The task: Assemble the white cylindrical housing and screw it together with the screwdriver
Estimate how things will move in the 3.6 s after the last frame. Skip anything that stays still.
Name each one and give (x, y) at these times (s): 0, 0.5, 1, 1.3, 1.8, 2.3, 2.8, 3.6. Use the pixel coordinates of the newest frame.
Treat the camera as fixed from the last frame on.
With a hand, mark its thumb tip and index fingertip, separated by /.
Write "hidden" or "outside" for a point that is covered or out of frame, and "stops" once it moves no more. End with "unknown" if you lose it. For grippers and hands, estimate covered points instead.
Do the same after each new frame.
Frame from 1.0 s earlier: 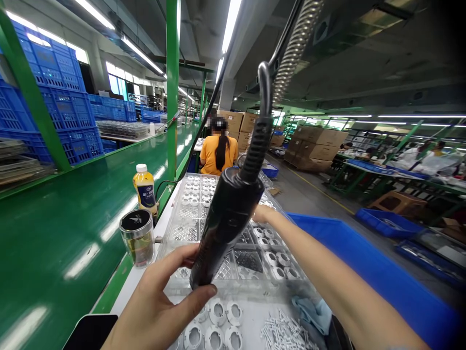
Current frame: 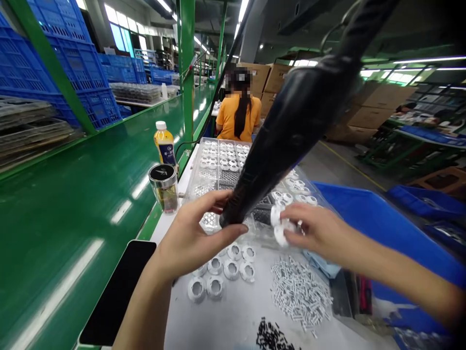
black electric screwdriver: (285, 136) (306, 122) (307, 128) (307, 129) (304, 132) (308, 130) (305, 131) (306, 137)
white cylindrical housing: (278, 215) (236, 304) (231, 296) stops
white cylindrical housing: (284, 233) (251, 328) (240, 323) stops
white cylindrical housing: hidden (245, 289) (243, 289) (245, 293) (249, 302) (251, 298) stops
left hand: (247, 229)/(244, 196) (259, 241)/(255, 206) (258, 241)/(253, 203) (260, 241)/(255, 203) (258, 241)/(253, 202) (261, 242)/(255, 203) (260, 239)/(255, 202) (262, 243)/(256, 203)
right hand: (282, 229)/(277, 224) (264, 321)/(250, 324) (254, 315)/(241, 313) (253, 314)/(242, 310) (257, 304)/(247, 300) (256, 299)/(248, 300) (262, 285)/(257, 281) (242, 337)/(235, 342)

